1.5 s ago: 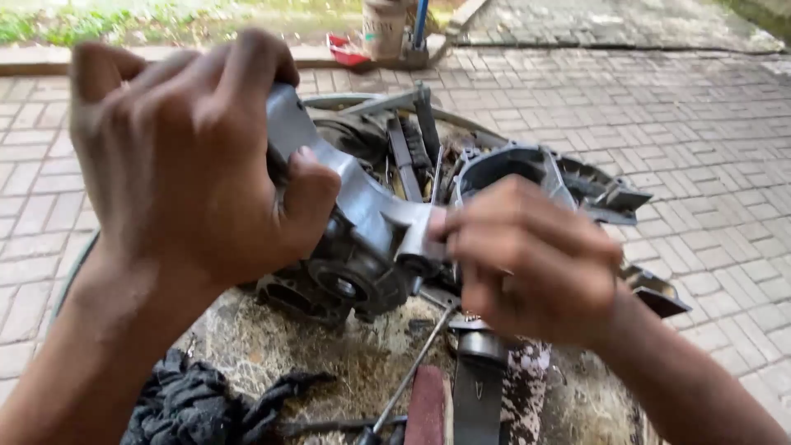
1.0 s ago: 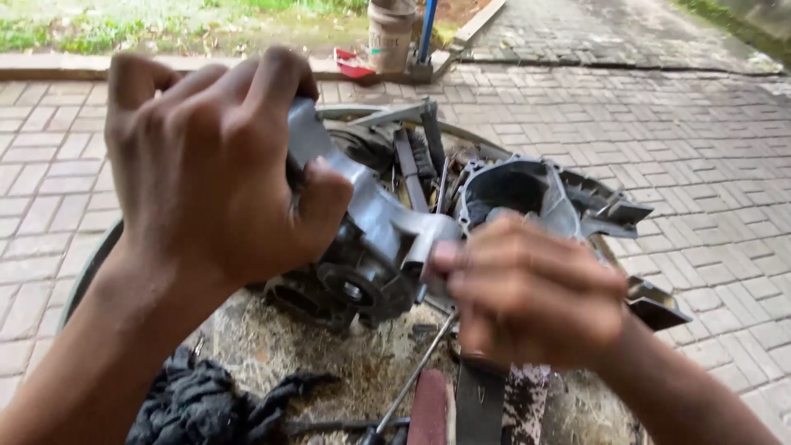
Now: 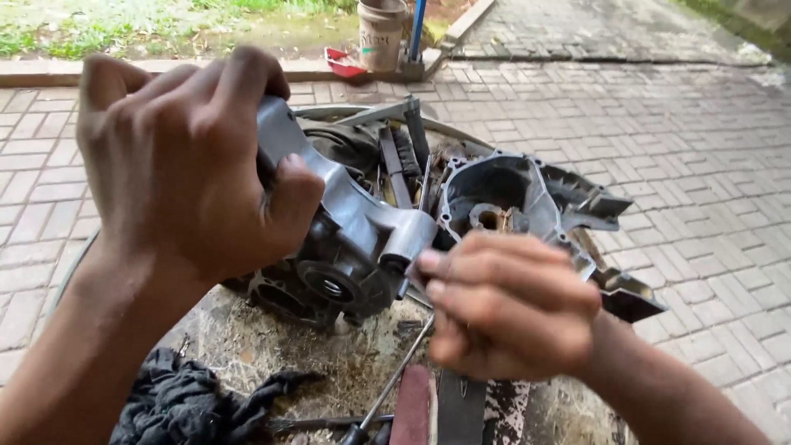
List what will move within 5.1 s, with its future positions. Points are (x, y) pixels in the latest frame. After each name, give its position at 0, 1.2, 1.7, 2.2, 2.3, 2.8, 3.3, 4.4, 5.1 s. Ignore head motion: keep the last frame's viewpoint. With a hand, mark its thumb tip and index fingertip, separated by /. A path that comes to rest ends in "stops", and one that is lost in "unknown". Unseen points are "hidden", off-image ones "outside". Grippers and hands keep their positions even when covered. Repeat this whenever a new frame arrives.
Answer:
silver engine crankcase half with cylindrical mount: (336, 229) (322, 237) (282, 257) (274, 282) (273, 285) (282, 284) (277, 286) (278, 291) (273, 295)
small reddish-brown sandpaper piece: (418, 277) (396, 242) (326, 326) (316, 341) (315, 344) (298, 351) (326, 358) (363, 331) (360, 347)
left hand: (301, 149)/(267, 106) (287, 175)/(286, 112) (252, 218)/(294, 150) (238, 233)/(300, 171) (241, 224)/(312, 163) (252, 223)/(312, 168) (251, 221)/(310, 168) (250, 222)/(312, 163) (234, 227)/(301, 165)
right hand: (428, 342)/(430, 296) (433, 253)/(416, 261) (394, 360)/(364, 347) (394, 345)/(353, 342) (383, 353)/(347, 351) (369, 353)/(330, 362) (407, 330)/(356, 348) (374, 347)/(376, 309) (408, 439)/(372, 369)

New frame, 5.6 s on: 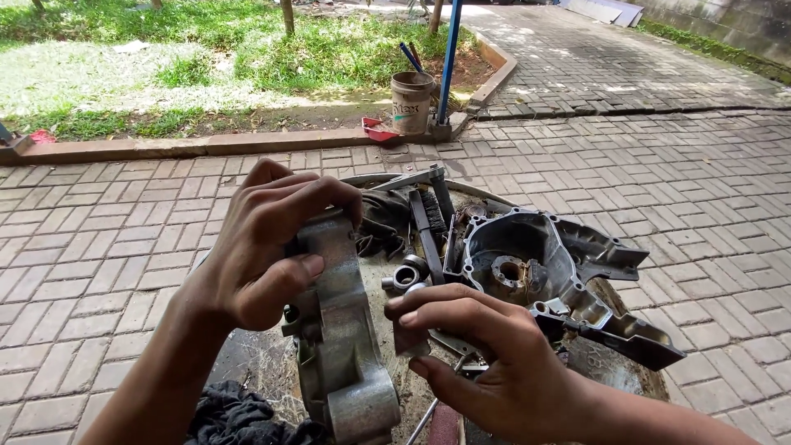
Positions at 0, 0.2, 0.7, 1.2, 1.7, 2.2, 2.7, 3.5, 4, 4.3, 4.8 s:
small reddish-brown sandpaper piece: (410, 336) (407, 343) (409, 360) (407, 356) (431, 344) (443, 335) (427, 337) (427, 344) (380, 364) (368, 367) (372, 371)
right hand: (414, 362)/(406, 324) (410, 362)/(406, 321) (424, 368)/(418, 358) (428, 371)/(414, 351) (442, 356)/(442, 341) (443, 348)/(455, 355) (443, 355)/(431, 345) (470, 340)/(432, 345) (415, 339)/(381, 358) (405, 343)/(374, 364) (406, 353)/(385, 370)

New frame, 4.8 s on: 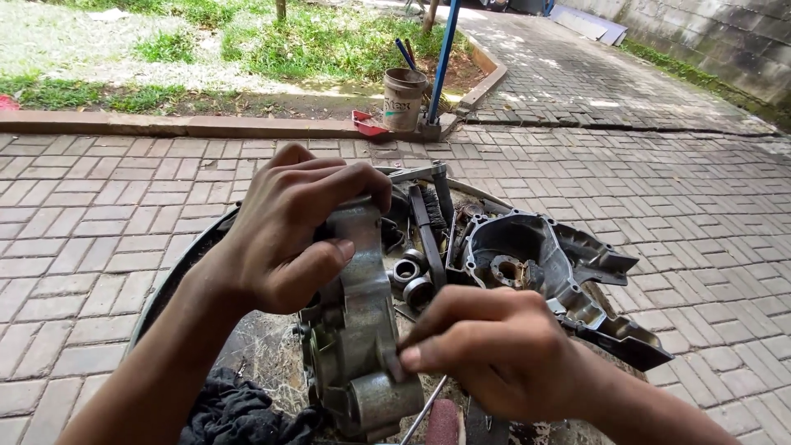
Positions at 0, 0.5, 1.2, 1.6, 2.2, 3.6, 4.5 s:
small reddish-brown sandpaper piece: (397, 363) (404, 319) (399, 364) (392, 317) (395, 319) (383, 314) (391, 369)
right hand: (431, 347)/(411, 364) (452, 350)/(404, 330) (462, 384)/(405, 375) (439, 340)/(402, 333) (439, 335)/(399, 327) (389, 326)/(391, 315) (391, 376)/(397, 363)

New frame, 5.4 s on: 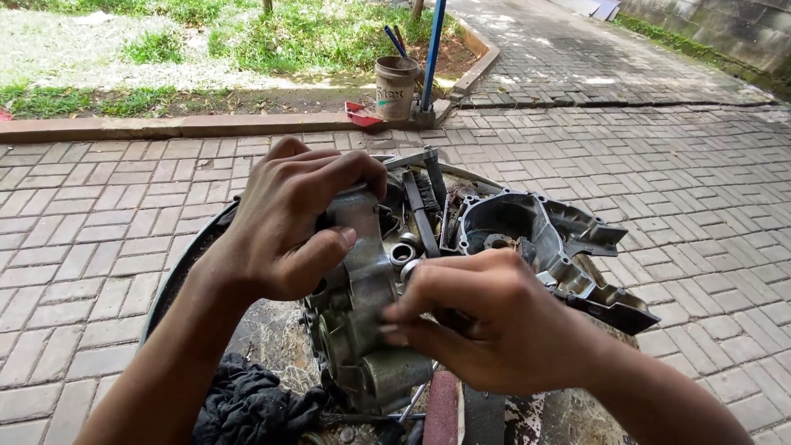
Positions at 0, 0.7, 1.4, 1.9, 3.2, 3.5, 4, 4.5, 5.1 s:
silver engine crankcase half with cylindrical mount: (363, 290) (364, 289) (366, 286) (369, 283) (366, 284) (368, 282) (368, 284) (373, 283) (377, 279)
small reddish-brown sandpaper piece: (383, 329) (375, 288) (387, 272) (391, 270) (364, 313) (359, 309) (349, 294) (363, 283) (366, 267)
left hand: (350, 241)/(377, 203) (353, 242)/(379, 203) (358, 240)/(380, 201) (359, 235)/(381, 201) (357, 236)/(385, 201) (365, 230)/(386, 199) (366, 235)/(388, 199) (368, 230)/(390, 198) (373, 230)/(396, 197)
right hand: (388, 338)/(398, 325) (383, 295)/(399, 292) (395, 275)/(402, 272) (390, 276)/(416, 280) (374, 311)/(372, 302) (370, 309)/(361, 301) (353, 303)/(371, 294) (361, 298)/(382, 287) (372, 278)/(390, 270)

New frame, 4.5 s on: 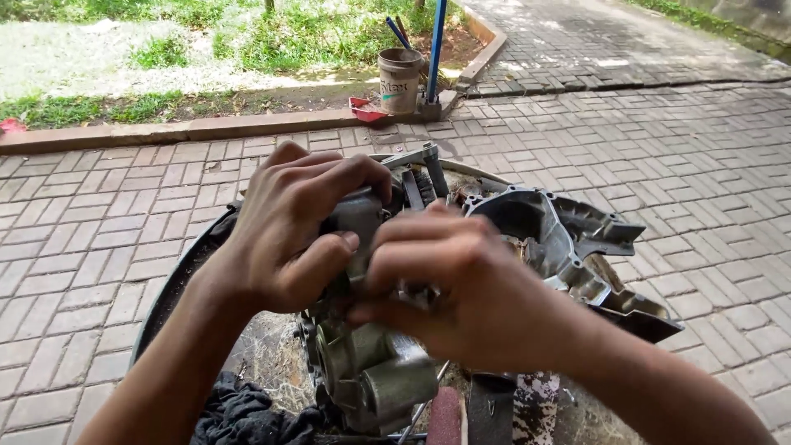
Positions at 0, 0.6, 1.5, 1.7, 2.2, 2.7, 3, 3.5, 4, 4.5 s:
small reddish-brown sandpaper piece: (350, 304) (351, 287) (361, 313) (348, 313) (363, 295) (375, 279) (359, 320) (360, 278) (363, 316) (364, 306)
right hand: (348, 320)/(370, 308) (358, 298)/(379, 289) (363, 337)/(373, 328) (347, 320)/(368, 322) (365, 320)/(374, 307) (372, 294)/(387, 280) (367, 330)/(380, 320) (364, 286)/(391, 282) (369, 341)/(375, 332) (358, 322)/(378, 318)

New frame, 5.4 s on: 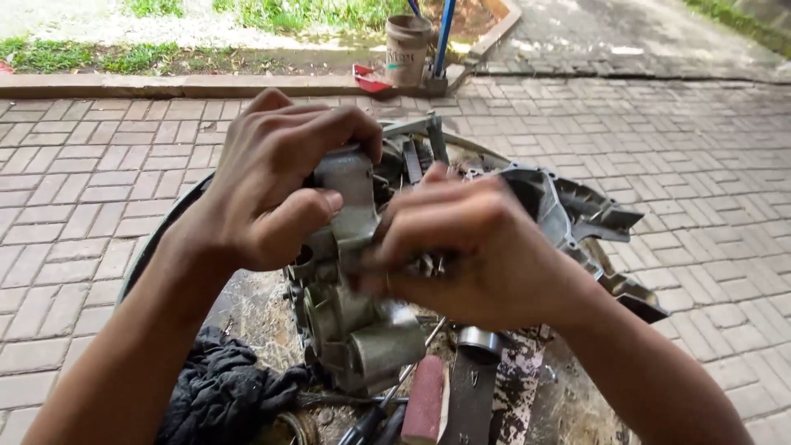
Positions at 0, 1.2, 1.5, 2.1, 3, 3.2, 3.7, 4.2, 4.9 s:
silver engine crankcase half with cylindrical mount: (347, 263) (364, 264) (378, 260) (348, 263) (353, 267) (364, 266) (387, 259) stops
small reddish-brown sandpaper piece: (353, 272) (448, 210) (447, 231) (423, 273) (435, 231) (437, 209) (426, 208) (424, 212) (428, 224)
left hand: (335, 197)/(366, 170) (396, 267)/(393, 154) (376, 204)/(404, 149) (352, 210)/(398, 165) (341, 224)/(405, 168) (356, 219)/(415, 168) (386, 206)/(441, 172) (392, 201)/(440, 171) (386, 206)/(439, 172)
right hand: (363, 296)/(370, 285) (437, 218)/(450, 206) (437, 238)/(448, 229) (420, 278)/(421, 268) (433, 239)/(433, 217) (443, 221)/(446, 198) (425, 225)/(430, 195) (425, 227)/(425, 207) (424, 235)/(425, 226)

